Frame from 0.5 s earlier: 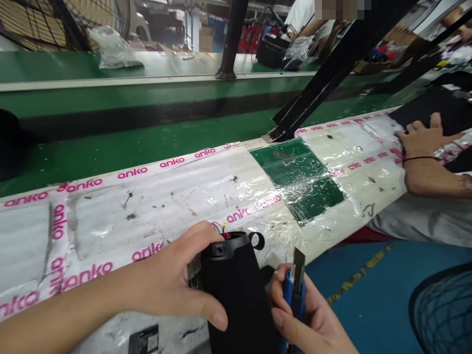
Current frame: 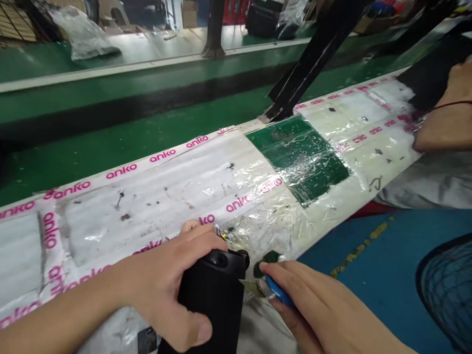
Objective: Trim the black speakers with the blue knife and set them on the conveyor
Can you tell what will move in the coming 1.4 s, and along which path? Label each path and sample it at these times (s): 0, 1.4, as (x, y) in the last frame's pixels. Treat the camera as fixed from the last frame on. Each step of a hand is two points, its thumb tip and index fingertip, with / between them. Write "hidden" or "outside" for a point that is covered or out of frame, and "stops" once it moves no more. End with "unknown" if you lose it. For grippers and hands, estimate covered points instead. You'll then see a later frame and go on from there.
blue utility knife: (271, 287) (258, 284)
black speaker: (210, 305) (217, 297)
left hand: (202, 337)/(222, 274) (243, 345)/(222, 274)
right hand: (282, 297)/(259, 272) (286, 294)/(259, 284)

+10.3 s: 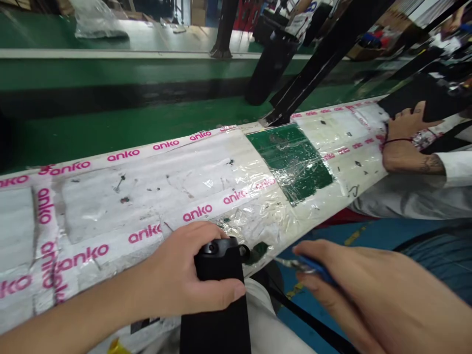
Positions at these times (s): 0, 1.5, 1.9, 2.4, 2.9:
blue utility knife: (311, 267) (254, 265) (260, 257) (253, 262) hidden
left hand: (241, 284)/(231, 259) (238, 285)/(213, 266) (243, 290)/(211, 267) (242, 288)/(214, 267) (232, 261)/(200, 258)
right hand: (311, 271)/(296, 258) (263, 266)/(260, 265) (262, 256)/(264, 269) (272, 266)/(260, 279) unknown

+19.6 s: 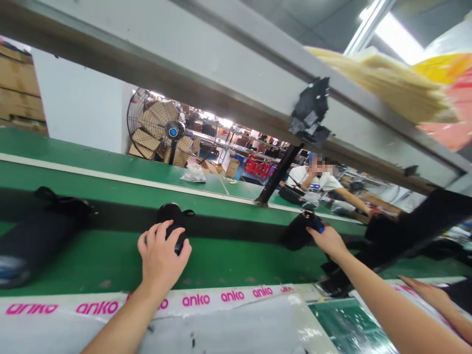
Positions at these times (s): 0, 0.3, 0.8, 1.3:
blue utility knife: (316, 222) (384, 267) hidden hidden
black speaker: (300, 231) (327, 260) hidden hidden
right hand: (302, 219)/(307, 215) (348, 251)/(344, 247) unknown

